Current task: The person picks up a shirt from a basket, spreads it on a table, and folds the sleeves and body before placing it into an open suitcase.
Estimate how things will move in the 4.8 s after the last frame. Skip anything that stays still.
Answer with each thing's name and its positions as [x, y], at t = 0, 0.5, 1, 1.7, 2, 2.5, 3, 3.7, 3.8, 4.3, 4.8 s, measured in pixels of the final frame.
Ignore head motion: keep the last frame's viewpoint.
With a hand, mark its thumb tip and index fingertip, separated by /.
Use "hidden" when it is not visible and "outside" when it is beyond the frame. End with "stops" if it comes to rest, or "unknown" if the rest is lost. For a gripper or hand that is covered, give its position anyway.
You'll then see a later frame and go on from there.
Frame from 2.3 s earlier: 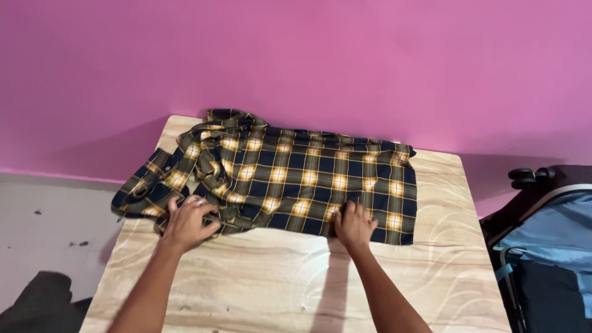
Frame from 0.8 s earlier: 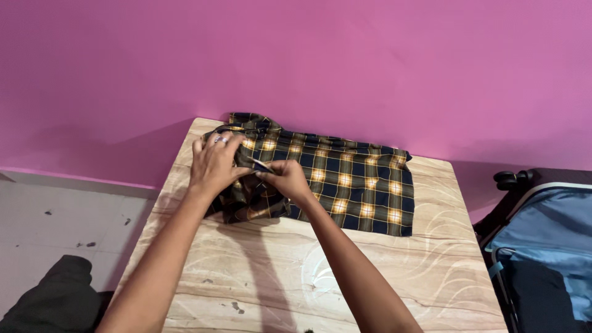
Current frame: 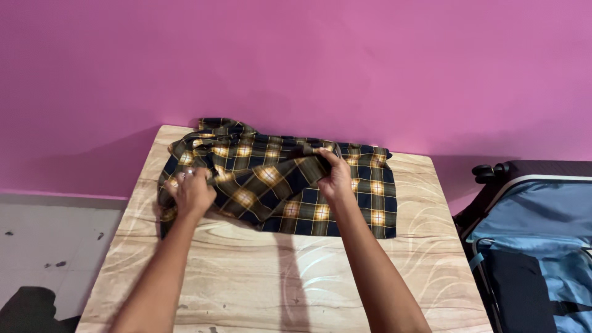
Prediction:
left hand: [210, 190]/[206, 173] [256, 208]/[257, 186] [253, 235]/[267, 209] [215, 187]/[221, 182] [205, 187]/[206, 188] [277, 239]/[284, 211] [255, 246]/[269, 225] [269, 238]/[261, 213] [268, 241]/[260, 214] [269, 247]/[259, 219] [223, 214]/[208, 199]
right hand: [325, 148]/[327, 149] [354, 150]/[350, 150] [368, 183]/[369, 181] [388, 202]/[380, 194] [395, 203]/[387, 195] [391, 194]/[383, 188] [394, 222]/[387, 214] [346, 230]/[359, 215] [346, 231]/[361, 216] [347, 230]/[364, 216] [310, 228]/[321, 211]

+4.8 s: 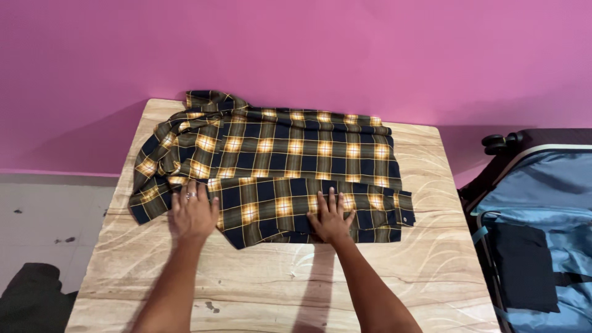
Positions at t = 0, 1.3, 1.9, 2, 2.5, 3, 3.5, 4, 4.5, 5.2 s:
navy and yellow plaid shirt: [275, 171] [270, 173] [268, 172] [265, 176] [264, 177] [267, 194] [269, 187] stops
left hand: [216, 197]/[199, 181] [233, 240]/[250, 218] [226, 245]/[234, 229] [224, 248]/[234, 229] [226, 248]/[237, 229] [231, 249]/[223, 231] [232, 203]/[229, 203] [232, 198]/[227, 192] [236, 200]/[228, 186] [231, 199]/[228, 199]
right hand: [309, 210]/[321, 192] [341, 250]/[346, 217] [375, 242]/[383, 218] [374, 251]/[381, 221] [385, 235]/[387, 227] [411, 255]/[409, 251] [391, 208]/[388, 205] [380, 193]/[385, 192] [356, 206]/[367, 189] [375, 211]/[383, 214]

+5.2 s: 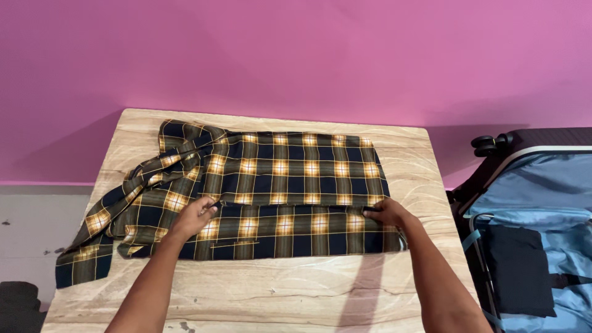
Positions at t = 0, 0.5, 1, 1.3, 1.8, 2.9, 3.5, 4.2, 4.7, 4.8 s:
navy and yellow plaid shirt: [252, 192] [250, 192] [251, 193] [249, 191] [250, 192] [252, 198] [249, 216] [248, 221] [249, 231] [250, 231]
left hand: [215, 208]/[212, 208] [230, 211]/[219, 198] [234, 204]/[233, 197] [246, 216]/[237, 196] [241, 217]/[233, 196] [244, 236]/[240, 209] [239, 256]/[232, 228] [114, 219]/[103, 217] [193, 154]/[201, 154] [225, 161]/[230, 151]
right hand: [366, 216]/[375, 218] [348, 203]/[358, 196] [321, 222]/[336, 200] [291, 237]/[292, 211] [361, 210]/[370, 194] [319, 228]/[327, 207] [323, 238]/[335, 218] [285, 233]/[289, 212] [250, 212]/[268, 189] [245, 198]/[255, 177]

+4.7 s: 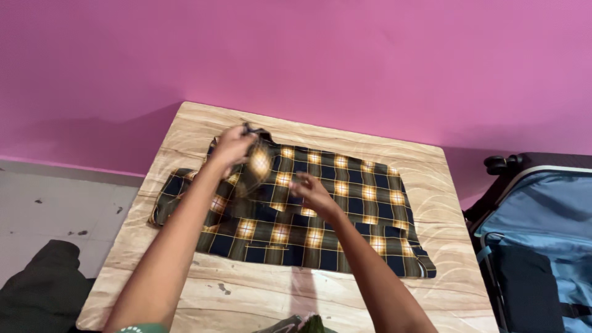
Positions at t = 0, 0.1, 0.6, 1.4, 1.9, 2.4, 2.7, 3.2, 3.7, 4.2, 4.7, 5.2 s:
left hand: [253, 136]/[257, 138] [279, 143]/[282, 137] [274, 168]/[278, 164] [287, 183]/[281, 166] [284, 190]/[277, 172] [283, 184]/[290, 153] [293, 178]/[302, 166] [258, 162]/[262, 158] [266, 148]/[262, 148] [268, 147]/[264, 145] [262, 152]/[263, 142] [254, 145]/[251, 146]
right hand: [287, 192]/[300, 180] [288, 176]/[293, 165] [320, 175]/[310, 174] [315, 190]/[316, 179] [327, 191]/[329, 194] [324, 173]/[323, 178] [334, 184]/[330, 179] [349, 181]/[357, 184] [358, 181]/[367, 186] [380, 193]/[381, 186] [386, 185]/[386, 190] [385, 172]/[391, 183]

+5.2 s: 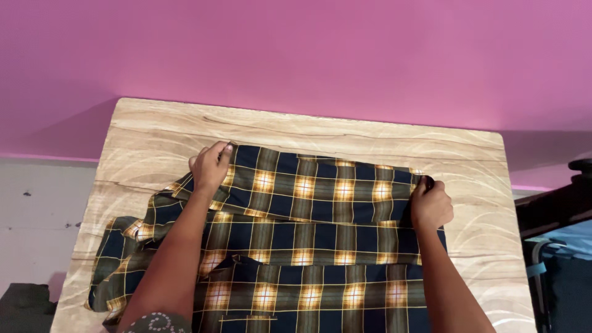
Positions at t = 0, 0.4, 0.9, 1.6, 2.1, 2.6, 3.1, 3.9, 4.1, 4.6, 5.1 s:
navy and yellow plaid shirt: [276, 239] [277, 244] [274, 239] [264, 235] [267, 235] [264, 234] [266, 228] [264, 212] [267, 220] [264, 231] [260, 225]
left hand: [230, 147]/[228, 146] [225, 159]/[227, 148] [211, 154]/[210, 156] [221, 156]/[210, 154] [223, 159]/[217, 144] [236, 159]/[231, 135] [241, 153]/[235, 132] [233, 135]/[223, 121] [212, 158]/[207, 152] [165, 217]/[157, 208] [167, 222]/[152, 206]
right hand: [422, 177]/[429, 191] [292, 152]/[293, 151] [253, 140]/[256, 143] [365, 174]/[378, 168] [385, 166]/[393, 171] [380, 156]/[392, 152] [353, 165]/[365, 140] [355, 155]/[367, 131] [353, 153]/[364, 129] [194, 161]/[182, 149] [164, 149]/[158, 129]

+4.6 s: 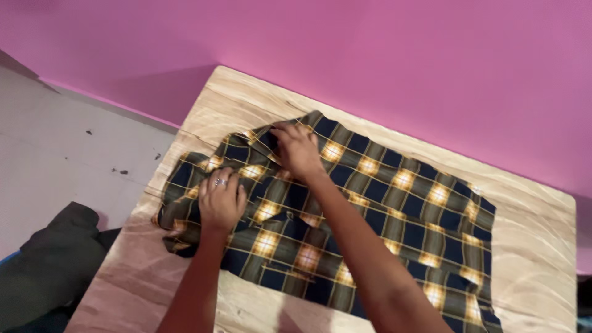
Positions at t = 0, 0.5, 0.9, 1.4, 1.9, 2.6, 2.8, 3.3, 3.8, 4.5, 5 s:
navy and yellow plaid shirt: [324, 227] [323, 219] [322, 223] [320, 222] [321, 215] [317, 209] [318, 207] [319, 208] [314, 209] [317, 215] [313, 226]
left hand: [241, 186]/[236, 176] [241, 190]/[232, 172] [239, 190]/[225, 164] [284, 158]/[284, 134] [288, 157]/[283, 133] [339, 162]/[338, 131] [340, 156]/[340, 130] [323, 135]/[333, 122] [320, 135]/[329, 113] [305, 133]/[310, 125] [272, 197]/[281, 199]
right hand: [280, 144]/[272, 130] [256, 126]/[257, 107] [286, 149]/[297, 130] [291, 164]/[302, 138] [341, 176]/[356, 157] [465, 195]/[473, 194] [467, 189]/[475, 187] [388, 213]/[391, 207] [454, 200]/[465, 174] [483, 201]/[483, 195] [459, 247]/[457, 239]

